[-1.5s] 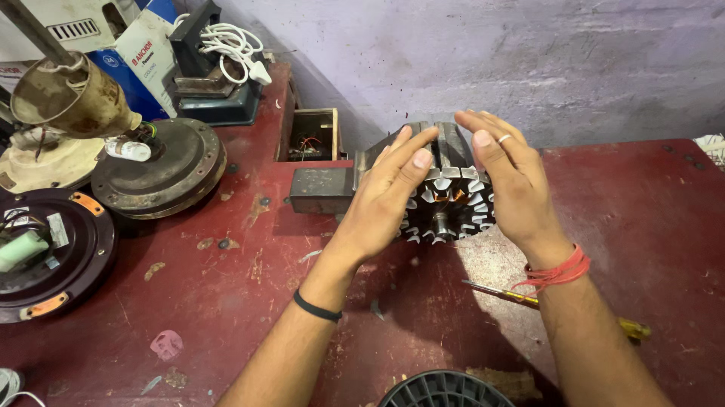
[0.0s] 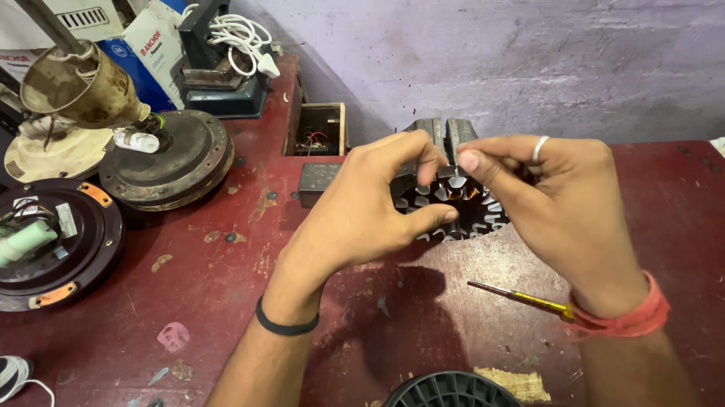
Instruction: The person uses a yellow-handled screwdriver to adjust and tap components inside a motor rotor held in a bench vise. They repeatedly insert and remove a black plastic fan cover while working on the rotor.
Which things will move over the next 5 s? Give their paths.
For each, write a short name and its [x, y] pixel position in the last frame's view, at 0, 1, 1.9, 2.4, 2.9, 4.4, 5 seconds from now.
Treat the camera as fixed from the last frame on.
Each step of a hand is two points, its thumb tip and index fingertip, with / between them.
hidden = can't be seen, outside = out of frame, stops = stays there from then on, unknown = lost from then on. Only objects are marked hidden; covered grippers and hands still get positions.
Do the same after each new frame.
thin copper wire: [458, 158] [491, 171] [470, 260] [459, 260] hidden [461, 283] [477, 162]
left hand: [441, 220]/[413, 186] [430, 181]/[460, 162] [448, 218]/[447, 173] [458, 202]/[466, 154] [458, 201]/[455, 161] [446, 230]/[457, 212] [452, 198]/[452, 149]
right hand: [471, 158]/[464, 144] [511, 179]/[503, 159] [492, 320]/[468, 308] outside/[436, 393] [530, 193]/[557, 192] [476, 303]/[464, 292] [486, 160]/[491, 158]

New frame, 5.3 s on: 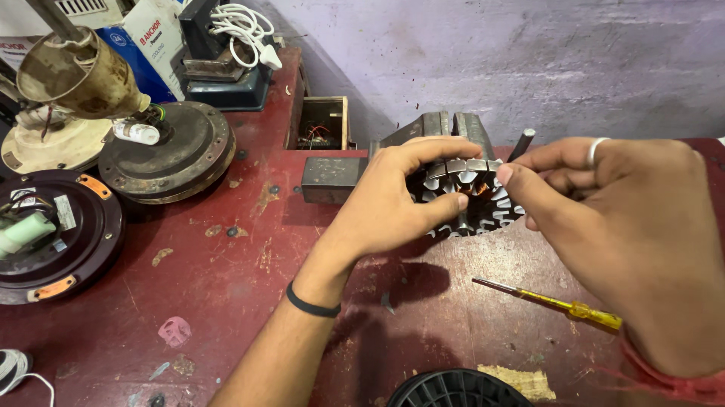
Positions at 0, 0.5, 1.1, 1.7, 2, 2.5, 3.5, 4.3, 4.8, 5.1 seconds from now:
thin copper wire: [498, 167] [494, 227] [474, 259] [478, 302] [506, 237] [497, 145] [491, 181] [484, 188] [483, 192] [482, 195]
left hand: [464, 201]/[476, 154] [443, 194]/[458, 167] [466, 194]/[464, 147] [472, 217]/[481, 174] [485, 236]/[483, 216] [449, 203]/[496, 161] [446, 196]/[457, 171] [438, 171]/[462, 168] [436, 166]/[455, 167] [447, 197]/[452, 172]
right hand: [514, 168]/[521, 164] [516, 232]/[526, 238] [496, 287]/[494, 290] [501, 339]/[496, 327] [535, 237]/[538, 237] [507, 139]/[513, 145] [510, 178]/[513, 178] [503, 180]/[516, 193] [501, 187]/[515, 197] [498, 191]/[515, 204]

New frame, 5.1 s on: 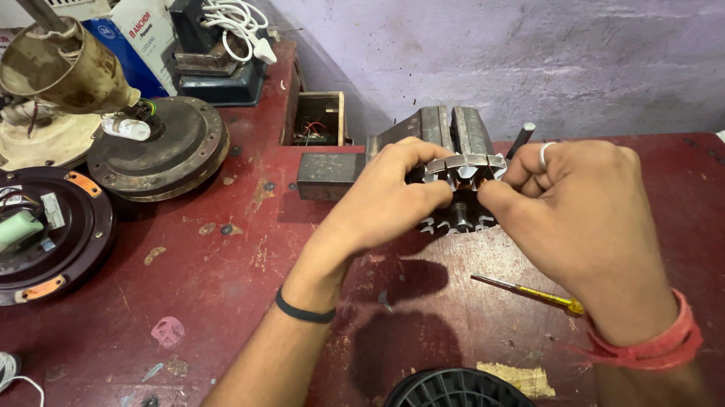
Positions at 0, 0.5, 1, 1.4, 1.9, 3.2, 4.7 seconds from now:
black plastic wire spool: [458, 390] [458, 390] [458, 390] [458, 390] [458, 390] outside outside
thin copper wire: [479, 189] [480, 225] [468, 252] hidden hidden hidden hidden
left hand: [443, 192]/[449, 167] [445, 195]/[452, 164] [462, 192]/[464, 153] [467, 176]/[471, 137] [388, 255]/[372, 201] outside/[462, 383] outside/[408, 384]
right hand: [495, 185]/[512, 198] [491, 232]/[519, 245] [466, 352]/[490, 362] [464, 171]/[474, 115] [476, 169]/[477, 133] [544, 385]/[516, 379] outside/[506, 320]

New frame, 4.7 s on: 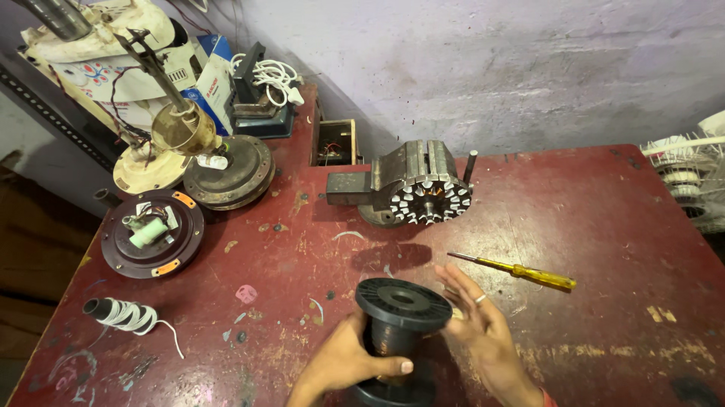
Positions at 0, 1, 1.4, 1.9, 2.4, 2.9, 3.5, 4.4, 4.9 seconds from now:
black plastic wire spool: [399, 333] [400, 344] [350, 353] [360, 349] stops
thin copper wire: hidden hidden hidden hidden hidden [429, 229] [429, 245] [441, 171] [440, 179]
left hand: [407, 366]/[393, 307] [393, 405]/[403, 338] [324, 388]/[335, 322] [385, 149]/[390, 112] [428, 193]/[432, 159] [431, 200]/[426, 170] [431, 217]/[436, 193] [426, 195]/[415, 180] [416, 195]/[420, 170]
right hand: [449, 316]/[444, 270] [511, 223]/[498, 230] [490, 362]/[491, 361] [502, 306]/[494, 290] [471, 219]/[486, 202] [433, 236]/[430, 230] [434, 256]/[428, 244] [445, 172]/[449, 165] [443, 179]/[446, 174]

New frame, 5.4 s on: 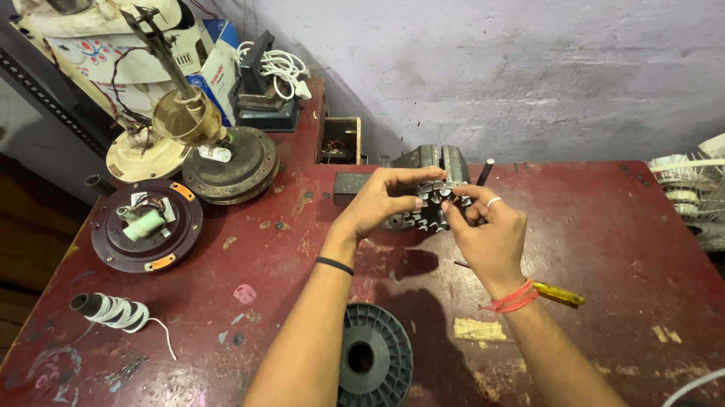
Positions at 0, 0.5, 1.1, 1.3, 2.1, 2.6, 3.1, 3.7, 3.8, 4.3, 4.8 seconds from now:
thin copper wire: [445, 201] [434, 198] [434, 204] [449, 202] [455, 225] [446, 266] [438, 308] [465, 265] [474, 248] [472, 206] [466, 205]
left hand: [419, 208]/[441, 174] [415, 212]/[443, 185] [431, 203]/[436, 176] [433, 204]/[439, 178] [433, 208]/[437, 185] [447, 209]/[446, 179] [446, 212]/[448, 181] [442, 211]/[436, 200] [442, 206]/[429, 196] [434, 201]/[437, 185] [424, 197]/[434, 181]
right hand: [448, 203]/[456, 193] [436, 205]/[441, 197] [437, 207]/[441, 203] [451, 204]/[451, 201] [460, 228]/[456, 223] [450, 278]/[445, 266] [445, 327]/[437, 314] [483, 283]/[469, 271] [491, 262]/[477, 252] [482, 209]/[471, 206] [476, 208]/[466, 207]

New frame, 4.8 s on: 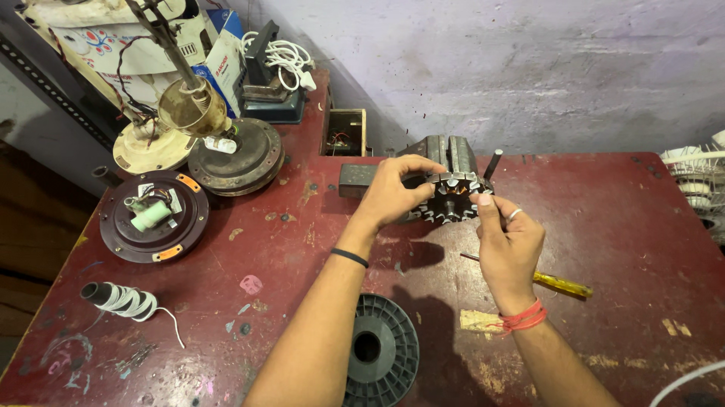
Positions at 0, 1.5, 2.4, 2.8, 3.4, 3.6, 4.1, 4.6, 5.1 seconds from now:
thin copper wire: [473, 196] [460, 237] [454, 255] [453, 254] [472, 232] [476, 205] [466, 186] [468, 185] [465, 201]
left hand: [430, 188]/[440, 171] [444, 200]/[450, 173] [452, 194]/[454, 164] [454, 197]/[454, 166] [453, 208]/[451, 197] [452, 206]/[445, 193] [449, 199]/[450, 171] [447, 199]/[445, 173] [448, 201]/[451, 171]
right hand: [483, 198]/[473, 198] [468, 239]/[459, 239] [466, 263]/[455, 258] [466, 265]/[455, 258] [486, 237]/[475, 233] [489, 206]/[478, 206] [476, 187]/[466, 191] [474, 184]/[465, 188] [473, 200]/[465, 204]

